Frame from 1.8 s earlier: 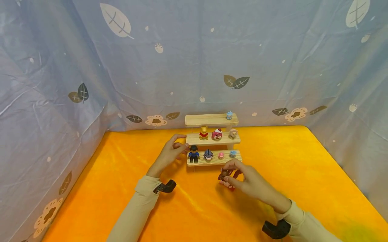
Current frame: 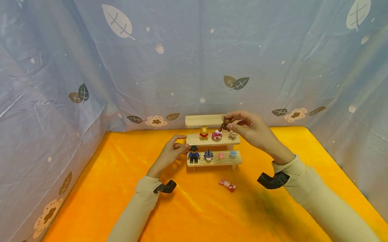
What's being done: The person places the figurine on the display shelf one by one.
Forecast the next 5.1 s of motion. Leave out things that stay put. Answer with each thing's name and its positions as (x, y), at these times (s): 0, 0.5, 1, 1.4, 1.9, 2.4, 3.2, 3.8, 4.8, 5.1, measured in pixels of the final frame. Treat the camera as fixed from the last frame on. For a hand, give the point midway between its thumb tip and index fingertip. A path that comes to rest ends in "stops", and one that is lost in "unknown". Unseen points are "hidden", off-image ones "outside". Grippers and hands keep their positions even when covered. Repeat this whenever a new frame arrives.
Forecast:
brown animal figurine: (224, 124) (224, 107) (222, 100) (220, 101) (217, 107) (216, 113) stops
right hand: (227, 122) (227, 104) (225, 96) (220, 97) (218, 101) (217, 107) (217, 111) (225, 101) (231, 126) (232, 137)

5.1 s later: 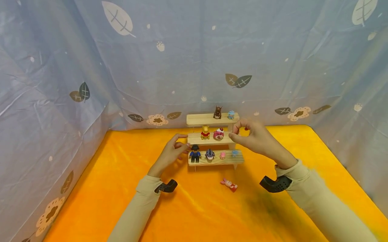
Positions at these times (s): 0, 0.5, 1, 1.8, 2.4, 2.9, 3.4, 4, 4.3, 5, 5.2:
right hand: (234, 136) (229, 158) (232, 166) (237, 173) (237, 175) (230, 181) (228, 184) (229, 191) (227, 188) (224, 184) (224, 185)

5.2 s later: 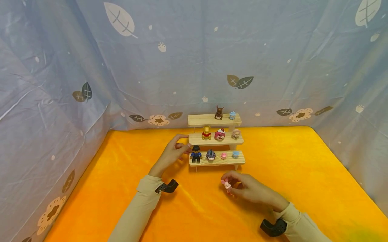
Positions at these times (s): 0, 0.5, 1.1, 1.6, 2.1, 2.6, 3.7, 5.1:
pink and red rabbit figurine: (228, 187) (228, 181) (226, 174) (224, 161) (221, 152) (217, 140) (212, 110) (202, 108)
right hand: (225, 186) (225, 180) (224, 170) (223, 160) (222, 147) (221, 134) (215, 104) (205, 102)

